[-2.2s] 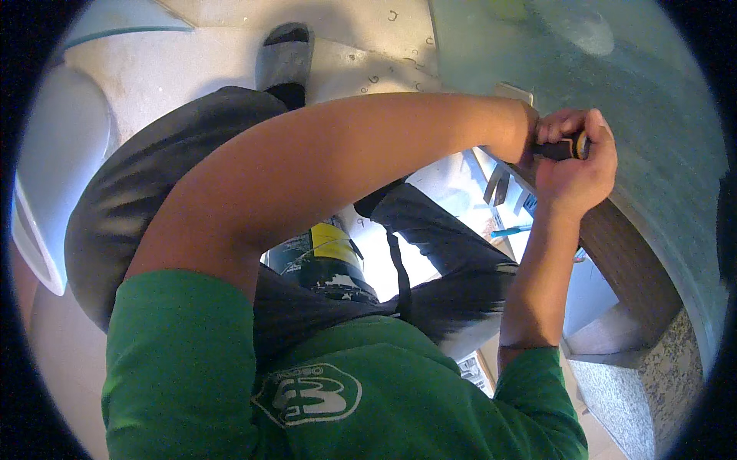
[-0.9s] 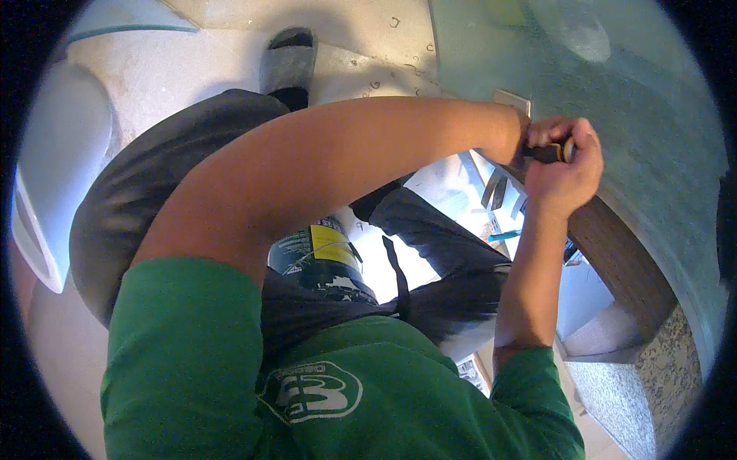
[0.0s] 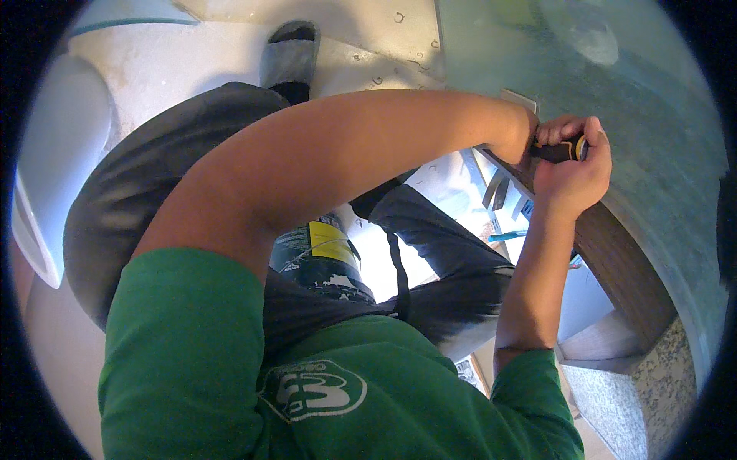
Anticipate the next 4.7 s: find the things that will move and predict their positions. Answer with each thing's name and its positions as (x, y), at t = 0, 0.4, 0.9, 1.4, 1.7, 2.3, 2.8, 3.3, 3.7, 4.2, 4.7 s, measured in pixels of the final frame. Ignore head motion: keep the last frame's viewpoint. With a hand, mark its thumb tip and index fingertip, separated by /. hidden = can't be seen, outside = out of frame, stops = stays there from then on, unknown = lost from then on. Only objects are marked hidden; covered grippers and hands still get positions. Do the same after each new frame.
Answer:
chisel with black and yellow handle: (539, 151) (530, 142) (525, 147) (525, 136) (521, 155) (533, 168) (527, 165) (493, 153) (530, 168) (524, 158) (524, 163)
left hand: (524, 173)/(523, 157) (522, 163)/(530, 151) (519, 174)/(530, 158) (515, 155)/(508, 146) (522, 163)/(517, 150) (528, 186)/(522, 162) (528, 179)/(517, 161) (498, 169)/(487, 153) (532, 181)/(523, 165) (524, 167)/(517, 157) (526, 170)/(522, 158)
right hand: (594, 122)/(573, 131) (570, 111)/(552, 124) (565, 124)/(535, 132) (523, 147)/(537, 140) (530, 172)/(531, 164) (531, 185)/(530, 169) (531, 180)/(534, 177) (498, 162)/(501, 157) (534, 181)/(540, 178) (526, 166)/(532, 164) (531, 176)/(536, 174)

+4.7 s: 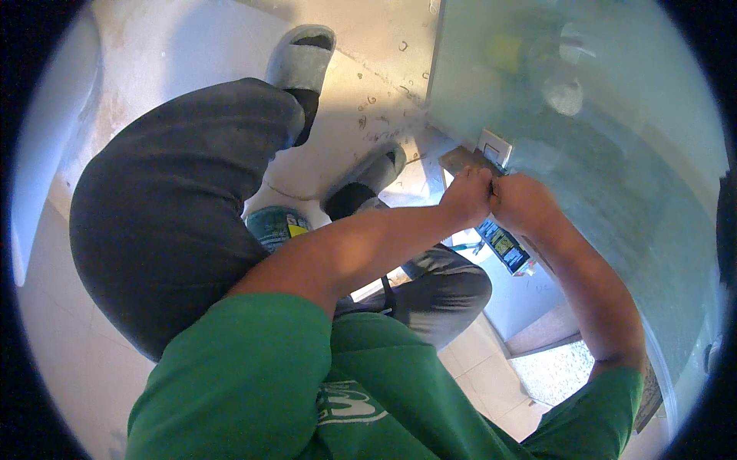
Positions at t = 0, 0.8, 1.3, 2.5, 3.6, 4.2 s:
chisel with black and yellow handle: (492, 189) (483, 183) (493, 178) (494, 189) (490, 174) (483, 182)
right hand: (499, 200)/(501, 198) (489, 195)/(490, 191) (499, 189)/(501, 187) (499, 199)/(504, 196) (498, 183)/(498, 181) (489, 193)/(491, 193)

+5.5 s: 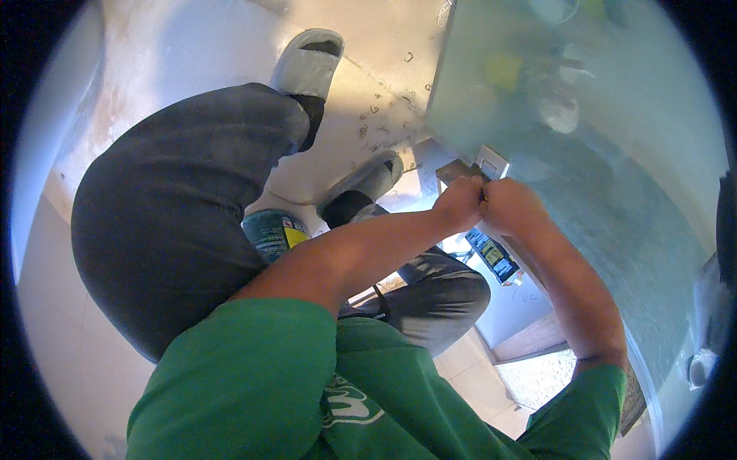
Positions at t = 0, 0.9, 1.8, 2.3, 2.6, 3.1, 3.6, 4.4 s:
chisel with black and yellow handle: (483, 194) (452, 178) (448, 306) (450, 303) (451, 302) (452, 300) (454, 297) (466, 317)
left hand: (480, 205)/(477, 195) (412, 143)/(415, 127) (424, 162)/(419, 164) (418, 167)/(419, 146) (424, 187)/(439, 168) (446, 187)/(450, 180) (414, 186)/(415, 173) (467, 201)/(453, 177)
right hand: (489, 203)/(484, 200) (459, 188)/(461, 189) (442, 322)/(459, 310) (445, 320)/(461, 307) (445, 318)/(461, 307) (445, 317)/(461, 306) (446, 316)/(462, 305) (450, 331)/(472, 327)

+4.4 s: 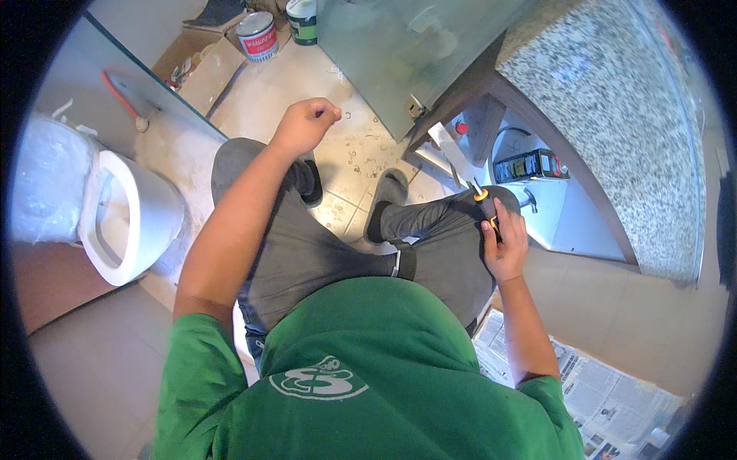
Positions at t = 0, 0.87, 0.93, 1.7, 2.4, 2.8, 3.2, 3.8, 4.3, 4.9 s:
chisel with black and yellow handle: (480, 194) (515, 285) (524, 290) (530, 284) (534, 275) (536, 281) (536, 274) (537, 274) (539, 273) (535, 278)
left hand: (338, 112)/(333, 115) (369, 121)/(358, 126) (368, 119)/(358, 123) (358, 104)/(353, 112) (315, 138)/(318, 142) (303, 149)/(306, 153) (307, 141)/(310, 145) (320, 167)/(323, 169) (325, 161)/(327, 163) (367, 162)/(370, 161)
right hand: (487, 224)/(498, 199) (485, 291)/(492, 290) (493, 295)/(499, 294) (506, 290)/(503, 289) (510, 281)/(507, 279) (513, 286)/(509, 284) (511, 278)/(507, 277) (513, 279)/(509, 278) (515, 277)/(511, 276) (506, 277)/(505, 279)

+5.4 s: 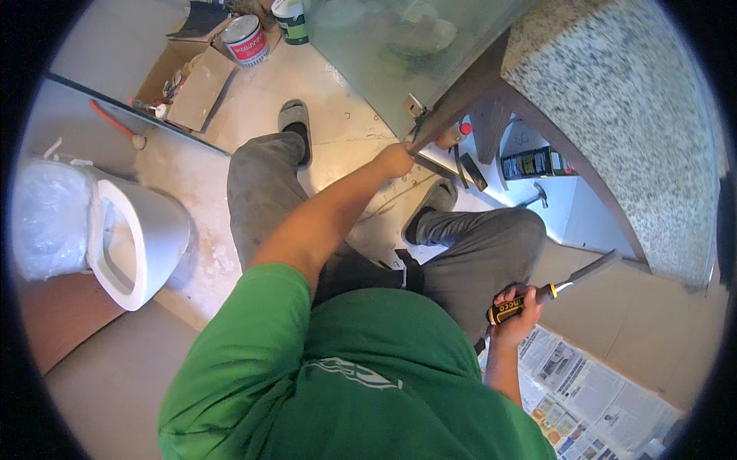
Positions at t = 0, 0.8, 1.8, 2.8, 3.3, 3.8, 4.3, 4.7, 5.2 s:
chisel with black and yellow handle: (553, 290) (552, 269) stops
left hand: (412, 163)/(411, 148) (417, 158)/(418, 143) (425, 149)/(428, 143) (428, 139)/(428, 134) (431, 135)/(428, 135) (434, 130)/(432, 128) (454, 116)/(451, 113) (466, 127)/(464, 125) (477, 118)/(477, 93)
right hand: (533, 290)/(525, 292) (538, 276)/(527, 282) stops

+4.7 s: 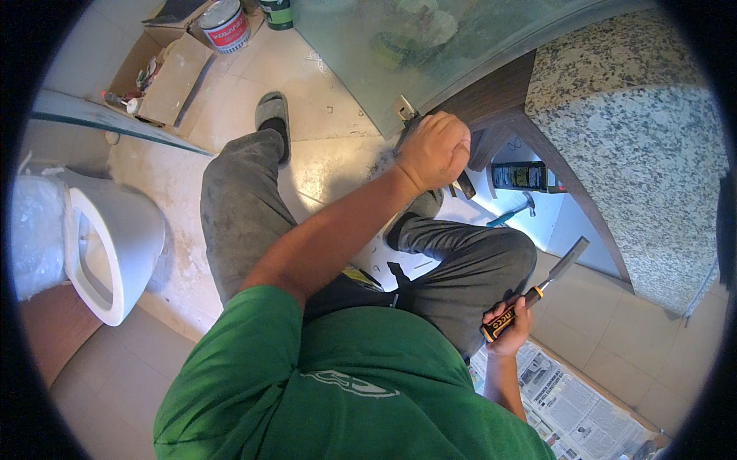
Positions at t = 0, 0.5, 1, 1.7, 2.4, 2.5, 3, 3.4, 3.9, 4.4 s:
left hand: (464, 145)/(462, 142) (479, 138)/(483, 110) (489, 144)/(493, 107) (503, 149)/(506, 101) (488, 163)/(477, 112) (489, 162)/(478, 111) (494, 151)/(497, 109) (492, 127)/(494, 108) (492, 113)/(494, 108) (496, 113)/(494, 108)

